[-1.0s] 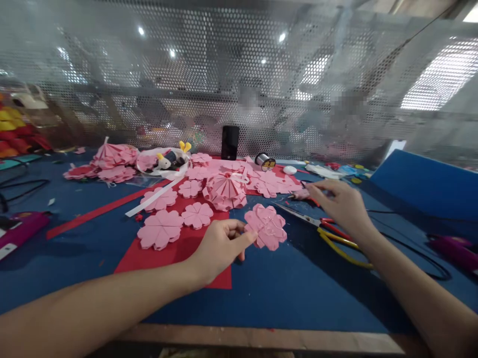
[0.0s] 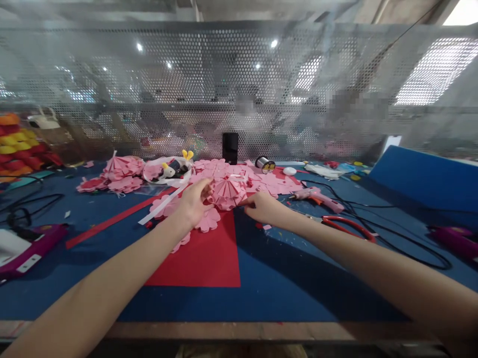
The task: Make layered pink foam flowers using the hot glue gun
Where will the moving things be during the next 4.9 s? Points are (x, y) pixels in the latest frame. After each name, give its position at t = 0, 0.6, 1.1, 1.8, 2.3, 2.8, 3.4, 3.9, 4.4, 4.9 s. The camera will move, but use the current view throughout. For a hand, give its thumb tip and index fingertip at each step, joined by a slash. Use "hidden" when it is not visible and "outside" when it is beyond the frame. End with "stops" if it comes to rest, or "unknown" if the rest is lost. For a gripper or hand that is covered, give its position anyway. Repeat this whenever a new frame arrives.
pink foam flower: (214, 172) (210, 168) (205, 166) (241, 184) (250, 192) (253, 213) (237, 220) (243, 219) stops
left hand: (214, 179)/(210, 185) (210, 175)/(204, 182) (207, 172)/(200, 179) (235, 191)/(227, 197) (247, 200)/(234, 213) (239, 219)/(228, 224) (231, 223)/(216, 225) (242, 241)/(230, 214) (246, 243)/(228, 219) (244, 238)/(231, 219)
right hand: (249, 211)/(237, 210) (241, 198)/(236, 200) (241, 200)/(237, 202) (262, 246)/(247, 252) (252, 210)/(248, 217) unknown

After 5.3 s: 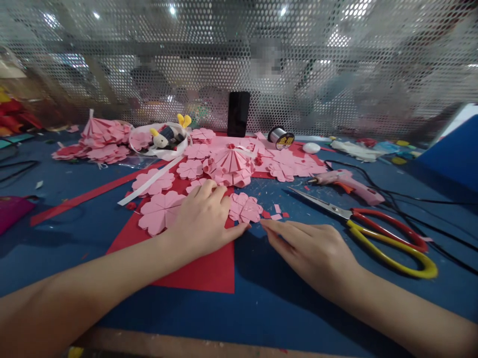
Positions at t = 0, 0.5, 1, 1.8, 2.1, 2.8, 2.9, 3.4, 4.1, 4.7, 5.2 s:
pink foam flower: (284, 165) (284, 165) (284, 165) (284, 165) (284, 165) (284, 165) (284, 165) (284, 165) (274, 159) (249, 195) (247, 201)
left hand: (247, 224)/(228, 204) (247, 224)/(232, 190) (246, 221)/(238, 188) (241, 223)/(243, 216) (244, 239)/(255, 225) (253, 241)/(257, 229) (258, 240)/(256, 230) (263, 271)/(253, 226) (275, 281)/(255, 223) (276, 279)/(254, 224) (276, 277)/(253, 222)
right hand: (272, 233)/(262, 226) (274, 233)/(265, 228) (274, 233)/(267, 231) (272, 235)/(266, 236) (270, 237)/(262, 236) (267, 253)/(265, 260) (264, 264)/(265, 274) outside/(263, 351) (279, 164)/(290, 172) (253, 182)/(254, 181) (252, 190)/(251, 188)

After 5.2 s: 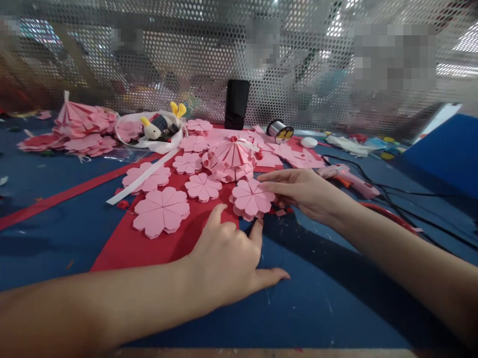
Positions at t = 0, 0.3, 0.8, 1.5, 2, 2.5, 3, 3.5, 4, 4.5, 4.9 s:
right hand: (259, 186)/(256, 183) (257, 188)/(254, 185) (256, 189)/(251, 186) (254, 190)/(249, 188) (257, 192)/(250, 190) (254, 191)/(250, 190) (256, 193)/(248, 191) (258, 192)/(251, 189) (259, 198)/(255, 199) (258, 205)/(240, 200) (258, 205)/(240, 206)

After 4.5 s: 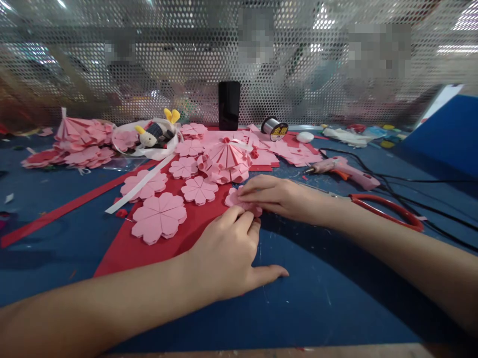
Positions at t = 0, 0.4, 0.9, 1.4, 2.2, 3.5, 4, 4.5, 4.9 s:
pink foam flower: (240, 201) (243, 204) (248, 205) stops
left hand: (289, 274)/(260, 217) (289, 275)/(257, 219) (274, 287)/(259, 221) (268, 290)/(249, 213) (262, 284)/(250, 212) (263, 269)/(250, 211) (256, 243)/(247, 217) (259, 245)/(247, 217) (256, 238)/(244, 219)
right hand: (253, 204)/(235, 200) (253, 204)/(236, 207) (255, 207)/(237, 202) (258, 213)/(246, 214) (253, 208)/(248, 205) (261, 209)/(258, 214) (261, 210)/(260, 216) (260, 209)/(250, 217) (256, 209)/(247, 215)

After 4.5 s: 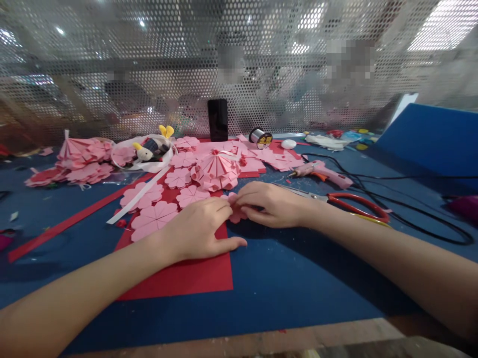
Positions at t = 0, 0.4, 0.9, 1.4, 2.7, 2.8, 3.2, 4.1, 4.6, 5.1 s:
left hand: (245, 243)/(236, 220) (242, 237)/(233, 221) (243, 241)/(232, 222) (242, 243)/(234, 221) (243, 239)/(238, 216) (243, 239)/(238, 219) (247, 249)/(243, 209) (246, 248)/(249, 224) (239, 230)/(243, 216) (209, 191)/(217, 181)
right hand: (245, 211)/(237, 219) (242, 211)/(236, 218) (242, 214)/(238, 220) (246, 215)/(245, 224) (246, 203)/(241, 206) (246, 199)/(240, 200) (248, 195)/(246, 204) (254, 183)/(255, 193) (254, 181)/(252, 185) (249, 183)/(241, 167)

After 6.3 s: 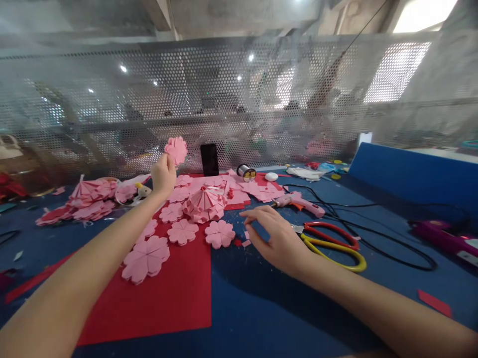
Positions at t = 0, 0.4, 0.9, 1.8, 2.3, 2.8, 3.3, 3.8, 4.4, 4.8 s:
pink hot glue gun: (299, 203) (299, 203) (299, 203) (299, 203) (292, 199) (278, 201) (260, 203) (256, 212) (258, 207) (261, 203)
pink foam flower: (176, 150) (234, 216) (226, 235) (220, 241) (219, 239) (221, 238) (222, 239) stops
left hand: (175, 161)/(178, 164) (226, 222)/(227, 231) (212, 229)/(229, 238) (213, 233)/(213, 242) (213, 234)/(212, 245) (212, 235)/(213, 246) (213, 236)/(215, 247) (216, 238)/(214, 250) stops
right hand: (251, 227)/(242, 217) (253, 213)/(253, 210) (242, 228)/(245, 225) (274, 189)/(280, 190) (296, 205)/(305, 212) unknown

